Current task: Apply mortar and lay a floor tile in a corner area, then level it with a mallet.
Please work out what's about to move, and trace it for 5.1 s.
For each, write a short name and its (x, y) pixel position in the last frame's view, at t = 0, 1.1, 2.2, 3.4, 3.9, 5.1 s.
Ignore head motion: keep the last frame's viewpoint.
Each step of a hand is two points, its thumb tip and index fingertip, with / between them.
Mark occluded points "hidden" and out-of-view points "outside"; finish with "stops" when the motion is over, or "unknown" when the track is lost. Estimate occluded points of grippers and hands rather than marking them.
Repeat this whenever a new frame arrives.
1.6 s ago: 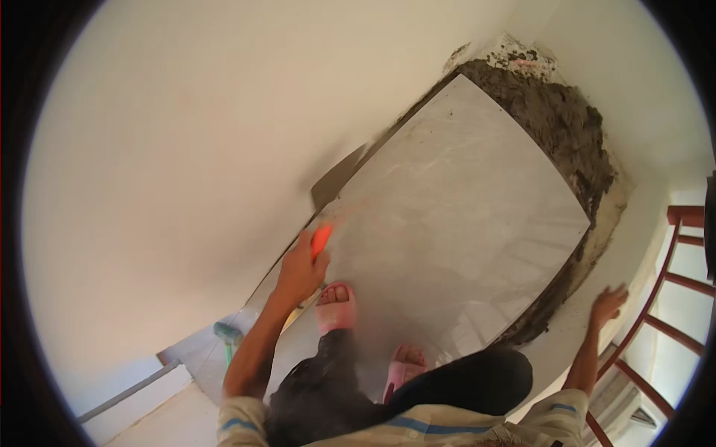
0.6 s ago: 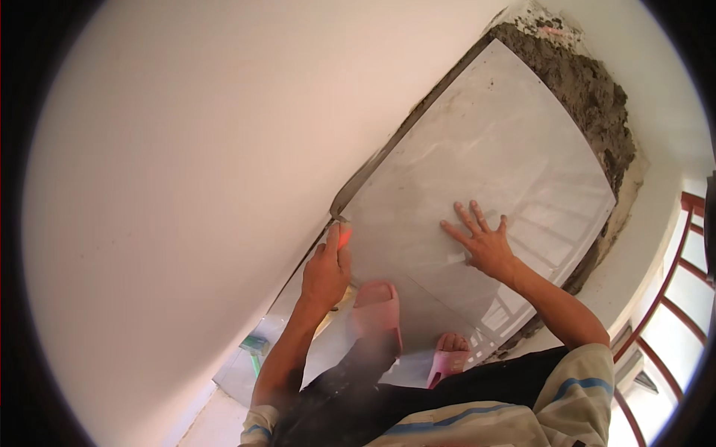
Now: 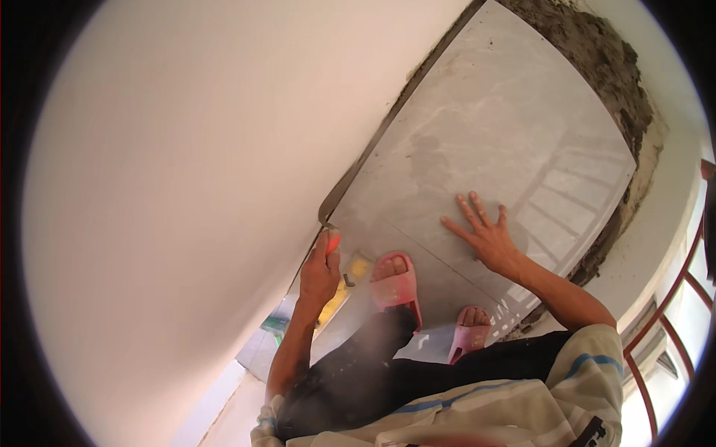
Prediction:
trowel with orange handle: (328, 219) (326, 222) (328, 234) (325, 207) (356, 150) (337, 176)
left hand: (336, 250)/(326, 229) (333, 253)/(325, 234) (340, 266)/(328, 251) (313, 203)/(302, 201) (362, 140)/(350, 122) (323, 168)/(319, 171)
right hand: (477, 251)/(446, 218) (475, 242)/(440, 223) (449, 242)/(437, 205) (526, 127)/(553, 109) (509, 124)/(531, 106) (512, 123)/(534, 107)

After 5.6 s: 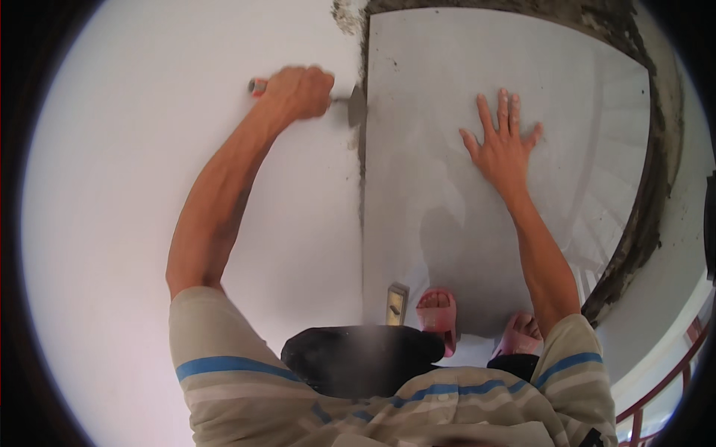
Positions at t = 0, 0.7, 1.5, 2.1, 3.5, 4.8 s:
trowel with orange handle: (335, 99) (319, 259) (331, 197) (323, 94) (327, 4) (405, 86)
left hand: (325, 94)/(312, 86) (309, 258)/(304, 252) (324, 188)/(313, 183) (312, 89)/(294, 88) (316, 1)/outside (406, 97)/(409, 130)

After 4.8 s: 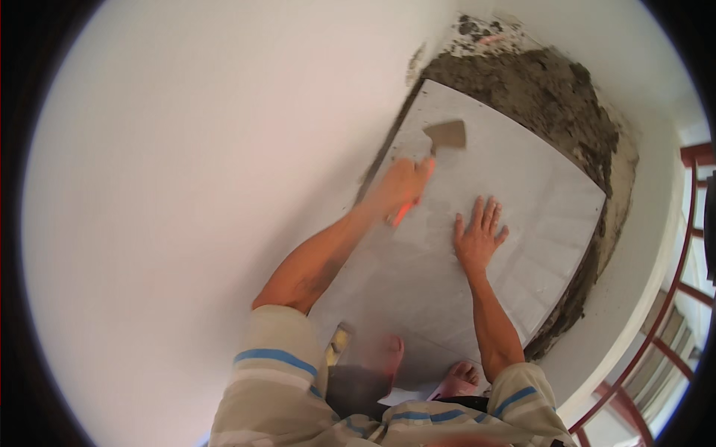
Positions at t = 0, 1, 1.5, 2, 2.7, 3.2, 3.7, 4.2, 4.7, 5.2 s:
trowel with orange handle: (433, 153) (385, 122) (424, 81) (420, 85) (384, 157) (331, 238) (328, 256) (308, 303) (306, 308) (315, 295)
left hand: (431, 163)/(418, 189) (399, 145)/(392, 133) (441, 105)/(431, 95) (435, 107)/(420, 96) (399, 184)/(391, 168) (352, 269)/(336, 247) (338, 279)/(332, 265) (318, 324)/(308, 308) (314, 329)/(306, 313) (326, 317)/(316, 301)

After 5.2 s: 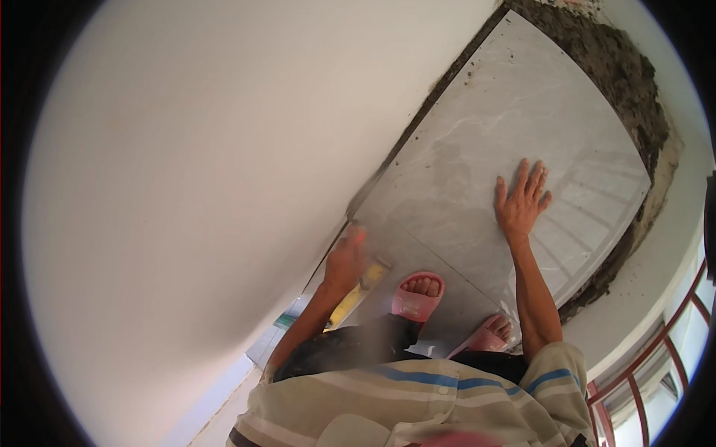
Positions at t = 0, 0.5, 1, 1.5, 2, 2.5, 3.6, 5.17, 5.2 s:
trowel with orange handle: (355, 216) (358, 213) (361, 213) (368, 216) (363, 210) (570, 36) (373, 204) (392, 167) (398, 159)
left hand: (364, 243)/(355, 224) (371, 238)/(359, 223) (375, 226)/(374, 236) (383, 229)/(372, 234) (378, 224)/(367, 230) (576, 70)/(555, 69) (382, 222)/(380, 219) (405, 184)/(388, 183) (409, 179)/(392, 177)

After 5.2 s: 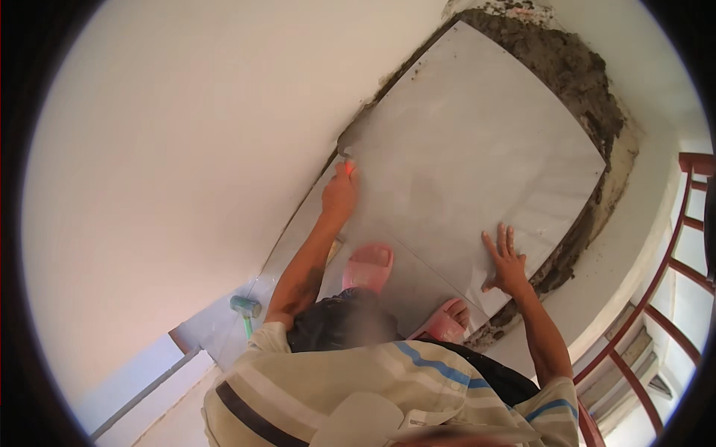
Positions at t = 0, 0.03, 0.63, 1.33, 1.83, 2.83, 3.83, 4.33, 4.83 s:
trowel with orange handle: (345, 152) (349, 144) (527, 37) (303, 214) (323, 178) (339, 155) (340, 145) (338, 148) (342, 141)
left hand: (355, 167)/(341, 167) (359, 162)/(344, 162) (538, 59)/(523, 68) (316, 235)/(313, 234) (333, 194)/(329, 200) (343, 167)/(338, 173) (348, 154)/(344, 165) (345, 154)/(340, 169) (354, 155)/(348, 164)

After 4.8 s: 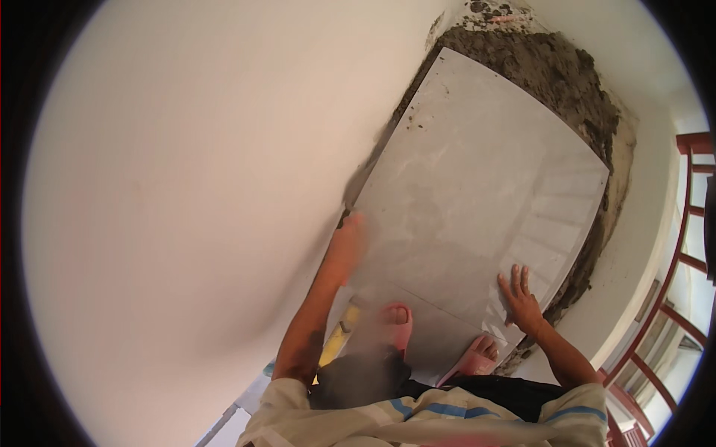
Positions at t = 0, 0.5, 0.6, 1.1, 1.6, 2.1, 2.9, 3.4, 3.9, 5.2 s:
trowel with orange handle: (349, 205) (365, 204) (366, 205) (392, 133) (515, 36) (362, 174) (369, 175) (390, 163) (384, 149) (400, 146)
left hand: (364, 218)/(359, 226) (381, 217)/(370, 220) (382, 217)/(370, 219) (408, 151)/(395, 154) (524, 52)/(514, 59) (380, 184)/(374, 176) (376, 187)/(375, 192) (407, 176)/(399, 171) (402, 164)/(388, 157) (416, 171)/(408, 150)
right hand: (511, 324)/(503, 275) (509, 325)/(499, 276) (510, 324)/(499, 275) (510, 325)/(499, 275) (506, 324)/(496, 280) (510, 322)/(506, 292) (512, 325)/(503, 281) stops

